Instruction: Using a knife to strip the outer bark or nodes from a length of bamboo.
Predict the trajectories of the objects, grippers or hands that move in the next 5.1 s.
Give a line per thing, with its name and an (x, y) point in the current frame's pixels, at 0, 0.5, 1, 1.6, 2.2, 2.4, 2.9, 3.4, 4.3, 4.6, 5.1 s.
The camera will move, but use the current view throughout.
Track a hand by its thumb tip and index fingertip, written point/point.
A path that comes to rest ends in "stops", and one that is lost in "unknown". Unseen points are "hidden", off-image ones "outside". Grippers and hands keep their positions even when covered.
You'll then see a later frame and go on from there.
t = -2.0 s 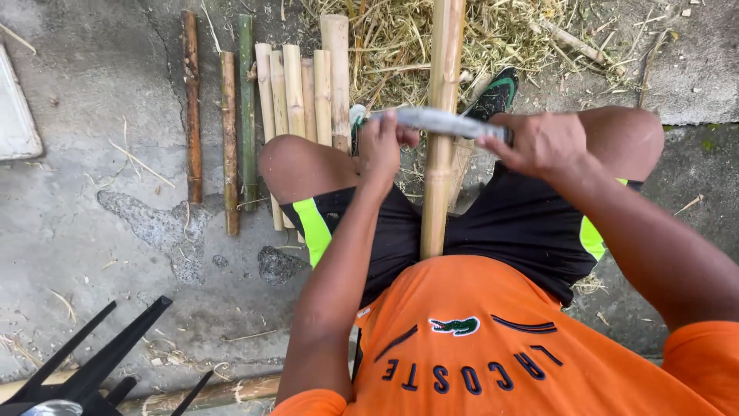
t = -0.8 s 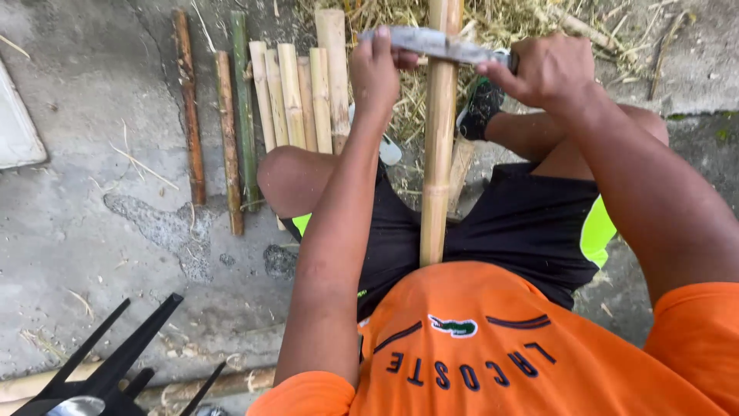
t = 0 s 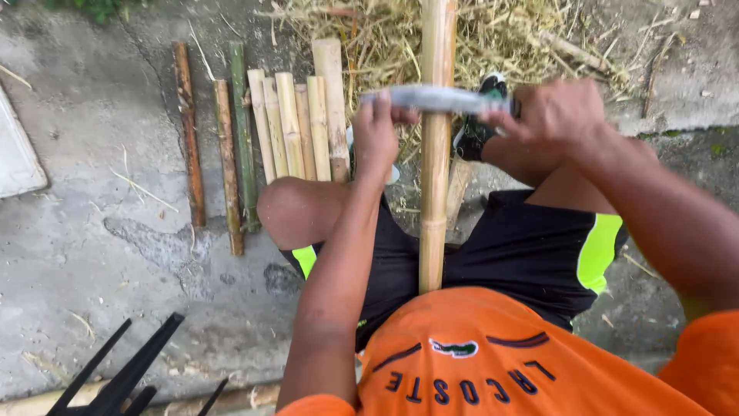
large steel knife: (448, 101) (452, 29) (454, 188) (451, 157) (449, 181) (447, 143) (455, 21) (447, 107) (444, 91) (448, 8) (472, 49)
left hand: (381, 84)/(402, 92) (377, 12)/(397, 29) (397, 179)/(415, 185) (390, 146)/(408, 154) (387, 167)/(409, 173) (384, 136)/(405, 142) (364, 0)/(389, 17) (381, 102)/(402, 111) (377, 78)/(398, 80) (374, 3)/(398, 18) (444, 214)/(416, 188)
right hand: (490, 118)/(541, 121) (476, 51)/(514, 69) (484, 207)/(532, 203) (481, 177)/(532, 184) (482, 200)/(496, 170) (481, 163)/(536, 166) (473, 35)/(516, 18) (482, 126)/(548, 135) (487, 93)/(550, 100) (484, 35)/(549, 45) (514, 45)/(579, 56)

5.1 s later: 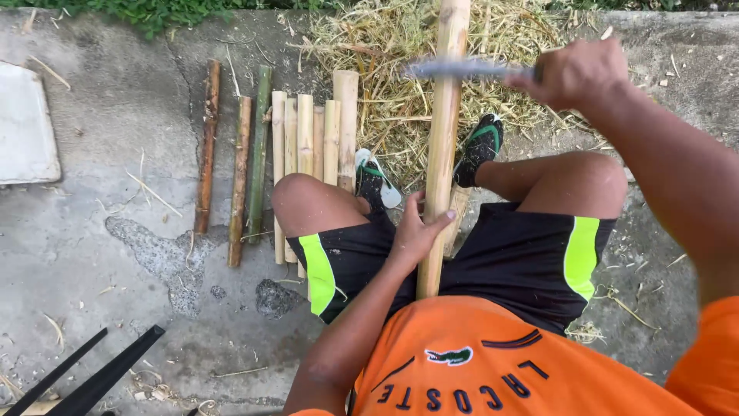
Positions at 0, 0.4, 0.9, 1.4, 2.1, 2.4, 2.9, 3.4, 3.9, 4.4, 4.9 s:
large steel knife: (479, 69) (472, 108) (519, 118) (491, 136) (492, 115) (450, 163) (448, 176) (447, 188) (443, 155) (440, 150) (439, 173)
long bamboo pole: (442, 144) (439, 148) (434, 161) (434, 161) (434, 161) (434, 161) (431, 155) stops
left hand: (452, 213)/(424, 192) (450, 229)/(444, 216) (566, 323)/(556, 305) outside (432, 269)/(438, 278) (389, 159)/(400, 163) (445, 204)/(430, 194) (401, 174)/(409, 184) (398, 145)/(408, 152) (388, 127)/(400, 143) (384, 155)/(397, 164)
right hand: (516, 66)/(570, 79) (497, 127)/(539, 132) (517, 151)/(503, 177) (493, 167)/(487, 194) (481, 165)/(488, 175) (475, 198)/(494, 190) (480, 206)/(505, 196) (476, 209)/(512, 212) (471, 178)/(491, 166) (471, 172)/(505, 184) (477, 206)/(496, 186)

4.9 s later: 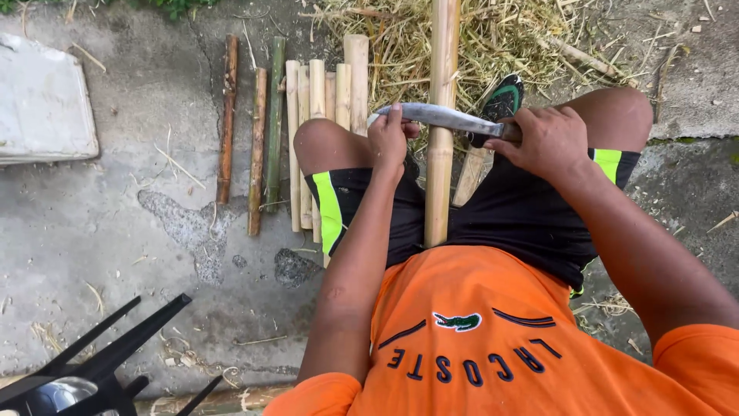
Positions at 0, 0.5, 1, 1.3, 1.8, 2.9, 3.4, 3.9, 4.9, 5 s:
large steel knife: (450, 119) (452, 121) (455, 90) (451, 105) (450, 109) (448, 116) (445, 97) (444, 54) (446, 70) (441, 43)
left hand: (395, 106)/(409, 117) (396, 107)/(409, 115) (399, 73)/(412, 82) (398, 92)/(409, 96) (397, 96)/(409, 105) (395, 98)/(409, 107) (393, 79)/(407, 90) (389, 27)/(404, 47) (395, 42)/(410, 58) (390, 14)/(404, 28)
right hand: (488, 148)/(509, 128) (489, 146)/(521, 141) (484, 108)/(525, 117) (480, 121)/(498, 111) (482, 128)/(520, 130) (478, 133)/(509, 137) (475, 116)/(511, 124) (474, 74)/(511, 93) (475, 96)/(508, 108) (476, 63)/(508, 82)

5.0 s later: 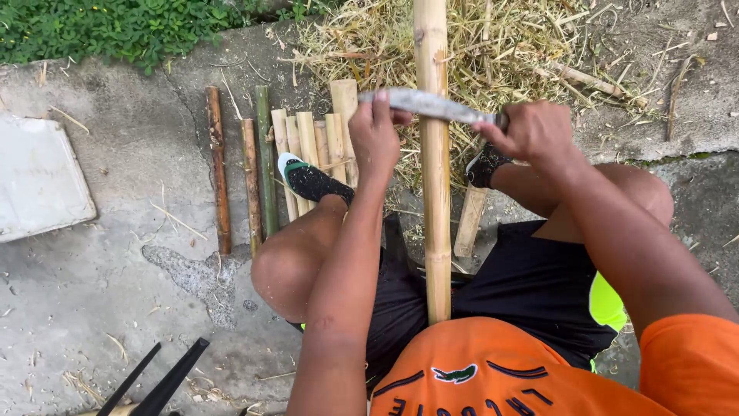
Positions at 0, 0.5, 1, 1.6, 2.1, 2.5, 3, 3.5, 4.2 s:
large steel knife: (439, 107) (436, 75) (449, 193) (443, 141) (443, 142) (442, 134) (450, 169) (446, 164) (447, 149)
left hand: (379, 92)/(397, 99) (377, 56)/(392, 74) (399, 182)/(415, 192) (394, 124)/(408, 135) (393, 124)/(407, 135) (394, 117)/(407, 130) (401, 154)/(415, 165) (398, 148)/(411, 157) (402, 133)/(414, 137)
right hand: (478, 123)/(515, 136) (469, 98)/(505, 113) (479, 211)/(513, 211) (473, 163)/(508, 171) (473, 162)/(505, 167) (474, 156)/(510, 162) (479, 192)/(509, 190) (476, 188)/(506, 194) (480, 167)/(513, 177)

